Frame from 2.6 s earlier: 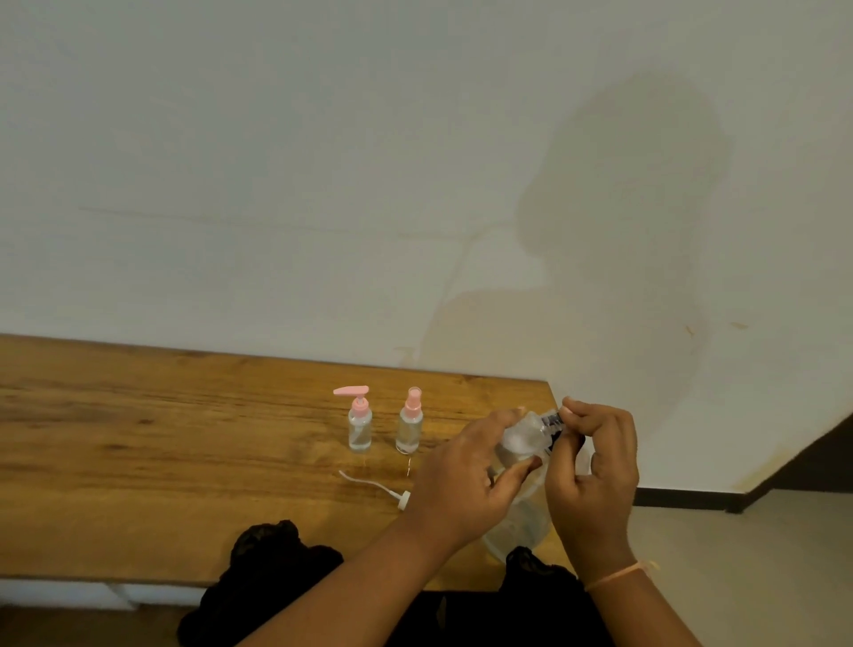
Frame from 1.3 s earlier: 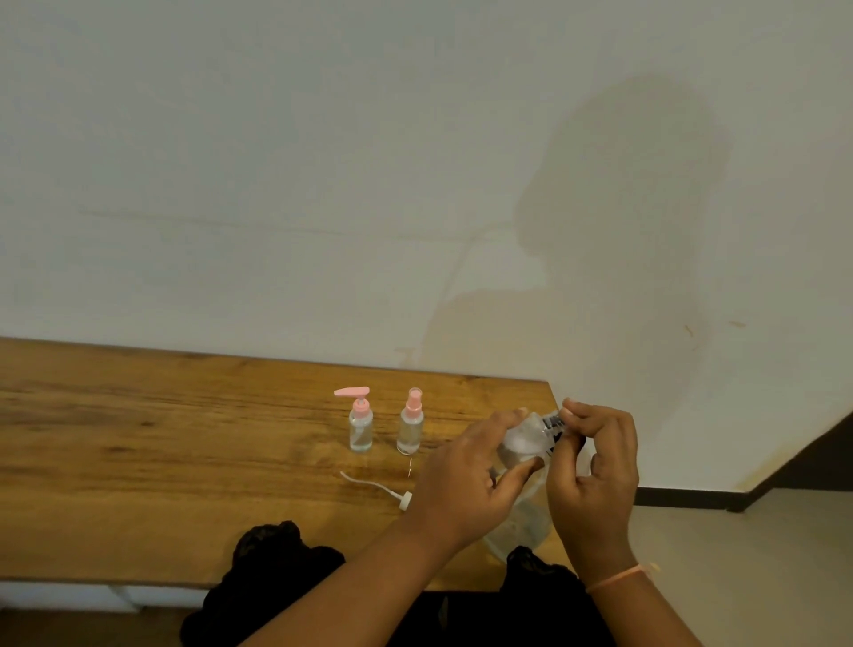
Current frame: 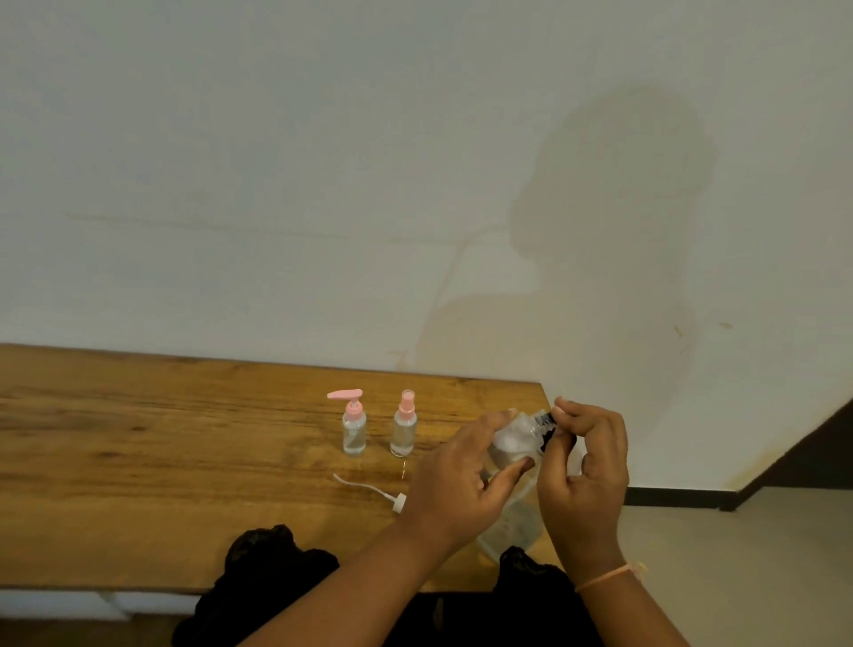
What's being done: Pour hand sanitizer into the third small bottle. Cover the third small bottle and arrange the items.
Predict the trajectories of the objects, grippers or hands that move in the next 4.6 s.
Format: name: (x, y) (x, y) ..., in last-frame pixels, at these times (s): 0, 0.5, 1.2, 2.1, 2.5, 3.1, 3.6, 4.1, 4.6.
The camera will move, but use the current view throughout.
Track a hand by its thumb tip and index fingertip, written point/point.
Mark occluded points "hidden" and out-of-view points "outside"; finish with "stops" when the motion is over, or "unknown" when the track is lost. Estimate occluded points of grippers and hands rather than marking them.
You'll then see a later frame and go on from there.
small clear bottle: (510, 443) (510, 442) (511, 442) (511, 438) (511, 443) (513, 441) (503, 439) (440, 422) (351, 422)
large clear bottle with black pump: (517, 510) (516, 507) (516, 508) (516, 507) (517, 506) (516, 506) (518, 506) (519, 486) (519, 486)
left hand: (533, 458)/(520, 405) (534, 459)/(521, 407) (534, 458)/(522, 406) (534, 452)/(520, 400) (538, 459)/(524, 408) (536, 459)/(526, 407) (528, 456)/(506, 426) (471, 428)/(454, 414) (380, 427)/(360, 406)
right hand: (567, 428)/(551, 412) (566, 428)/(550, 416) (566, 429)/(549, 417) (568, 425)/(554, 408) (566, 429)/(549, 417) (568, 430)/(552, 414) (567, 424)/(553, 397) (561, 421)/(562, 389) (401, 442)/(383, 439)

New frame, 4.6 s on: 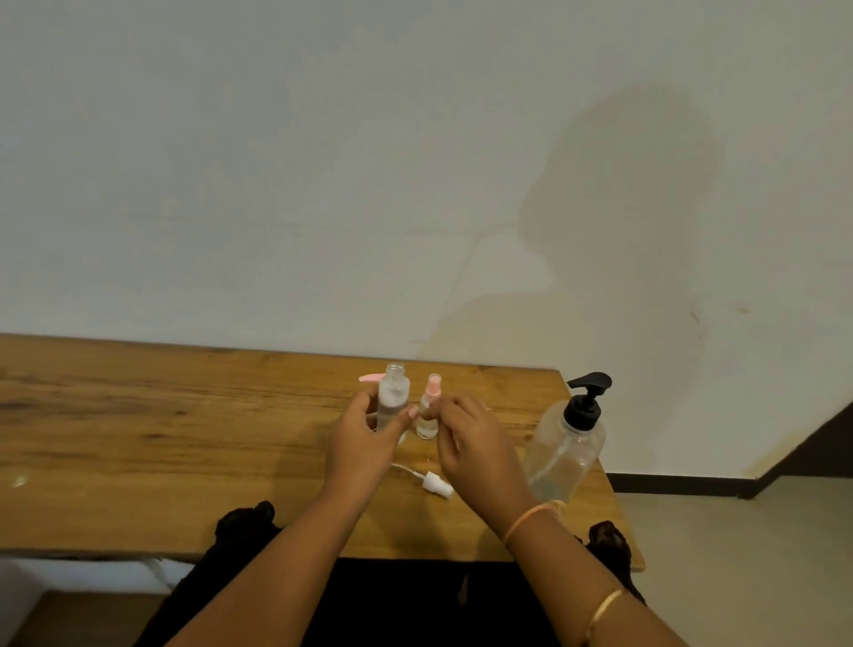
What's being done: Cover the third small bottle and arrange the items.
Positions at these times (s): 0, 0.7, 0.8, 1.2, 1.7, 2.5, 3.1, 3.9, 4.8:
small clear bottle: (392, 399) (379, 399) (379, 400) (362, 410) (367, 412) (394, 427) (413, 436) (428, 429) (434, 423)
white spray cap with tube: (433, 483) (431, 478) (432, 479) (445, 422) (449, 425) (465, 405) (435, 407) (447, 394) (447, 383)
left hand: (420, 404)/(400, 385) (401, 409)/(382, 389) (401, 412)/(380, 389) (387, 420)/(368, 393) (390, 421)/(372, 396) (413, 444)/(404, 417) (431, 454)/(422, 422) (451, 443)/(441, 406) (455, 432)/(447, 405)
right hand: (441, 417)/(423, 414) (428, 475)/(428, 461) (428, 476)/(427, 469) (438, 427)/(435, 421) (443, 417)/(433, 419) (452, 382)/(463, 396) (434, 417)/(420, 375) (424, 404)/(445, 389) (418, 393)/(451, 386)

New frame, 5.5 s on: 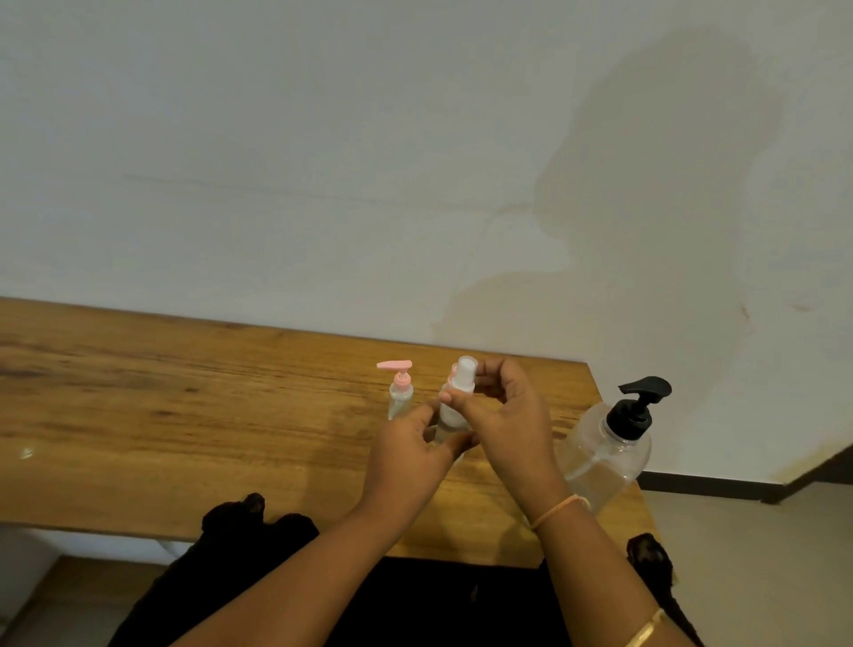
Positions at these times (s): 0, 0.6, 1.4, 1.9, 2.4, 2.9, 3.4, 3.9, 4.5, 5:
small clear bottle: (452, 420) (451, 418) (458, 421) (451, 420) (446, 421) (451, 424) (456, 439) (443, 425) (349, 413) (359, 395)
white spray cap with tube: (464, 374) (463, 373) (474, 378) (468, 377) (467, 379) (471, 381) (466, 386) (459, 385) (356, 385) (358, 369)
left hand: (480, 430)/(466, 405) (478, 434)/(465, 411) (486, 436)/(471, 404) (481, 434)/(466, 405) (477, 428)/(460, 406) (474, 433)/(469, 417) (469, 459)/(480, 427) (460, 445)/(463, 422) (368, 422)/(356, 403) (374, 404)/(357, 382)
right hand: (439, 392)/(461, 370) (446, 397)/(459, 372) (449, 381)/(463, 355) (444, 392)/(463, 374) (448, 388)/(452, 367) (448, 382)/(438, 382) (450, 395)/(429, 374) (438, 385)/(427, 388) (442, 404)/(440, 400) (459, 401)/(457, 396)

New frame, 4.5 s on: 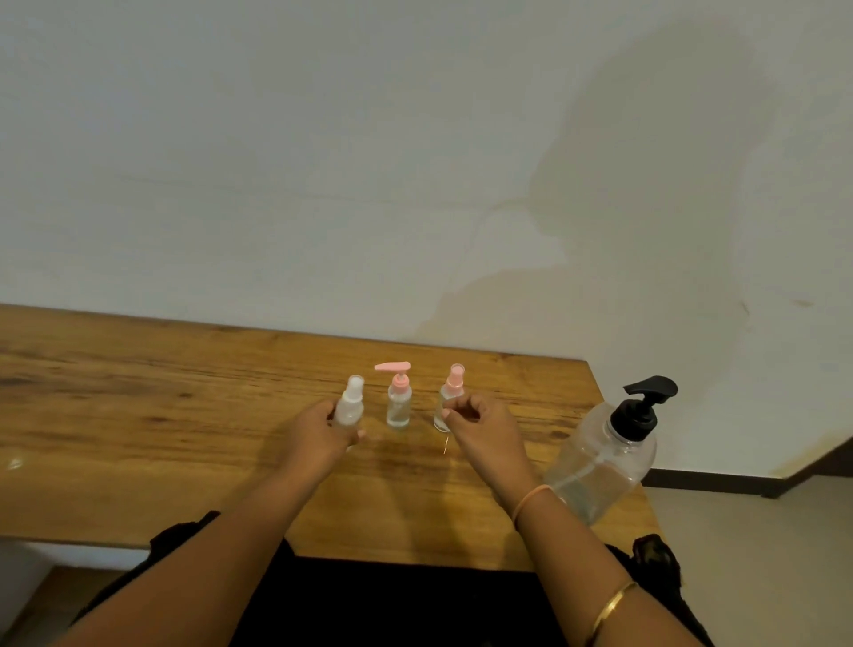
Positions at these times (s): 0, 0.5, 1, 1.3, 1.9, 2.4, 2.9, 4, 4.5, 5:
small clear bottle: (346, 416) (357, 397) (358, 398) (364, 396) (381, 393) (389, 377) (398, 360) (400, 347) stops
white spray cap with tube: (353, 388) (356, 370) (357, 369) (362, 371) (380, 368) (388, 354) (395, 340) (398, 327) (400, 317) (403, 318)
small bottle with pink pump: (399, 399) (399, 399) (399, 399) (399, 399) (403, 393) (410, 376) (416, 357) (417, 347) stops
small bottle with pink spray top: (450, 396) (450, 396) (450, 396) (449, 397) (429, 393) (433, 374) (435, 351) (437, 346) stops
left hand: (367, 426)/(354, 406) (372, 406)/(355, 385) (381, 423)/(339, 370) (399, 418)/(363, 380) (411, 412)/(383, 385) (423, 394)/(393, 369) (431, 372)/(400, 349) (429, 360)/(402, 335) (431, 352)/(401, 324) (417, 363)/(369, 319)
right hand: (442, 406)/(439, 402) (458, 402)/(457, 398) (454, 405)/(479, 382) (435, 405)/(458, 370) (416, 412)/(424, 375) (422, 388)/(429, 356) (435, 371)/(432, 336) (423, 363)/(435, 334) (429, 351)/(441, 327) (435, 363)/(465, 331)

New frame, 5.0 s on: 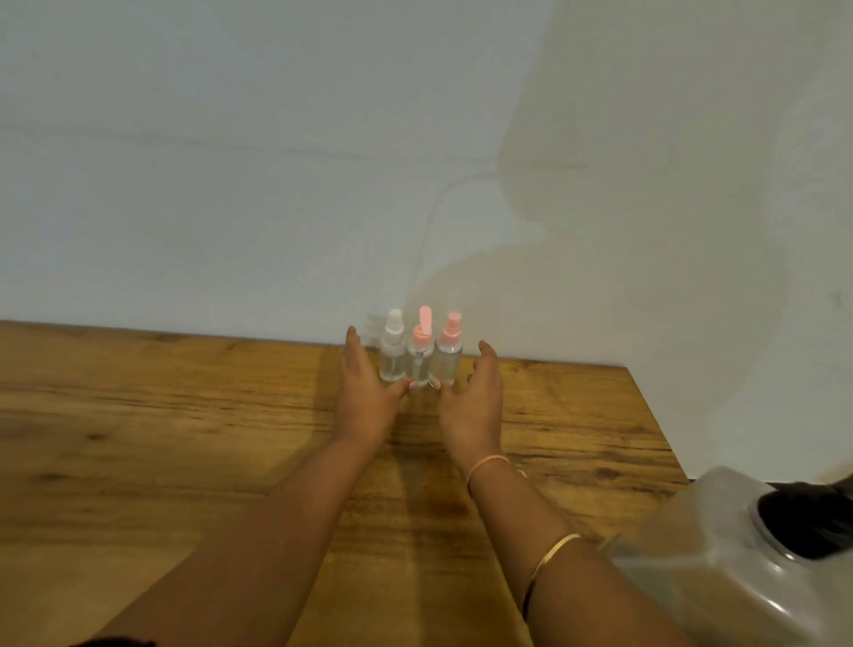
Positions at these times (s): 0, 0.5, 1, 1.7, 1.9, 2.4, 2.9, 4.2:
large clear bottle with black pump: (726, 560) (726, 560) (726, 560) (716, 583) (706, 564) (676, 532) (630, 490) (525, 368)
left hand: (418, 380)/(351, 323) (515, 500)/(483, 421) (761, 567)/(735, 526) outside/(687, 487) (728, 643)/(690, 465) (779, 623)/(661, 476) (655, 540)/(590, 434) (521, 391)/(480, 329)
right hand: (441, 380)/(480, 336) (538, 507)/(504, 462) outside outside outside (720, 581)/(796, 498) (691, 522)/(745, 434) (525, 366)/(586, 304)

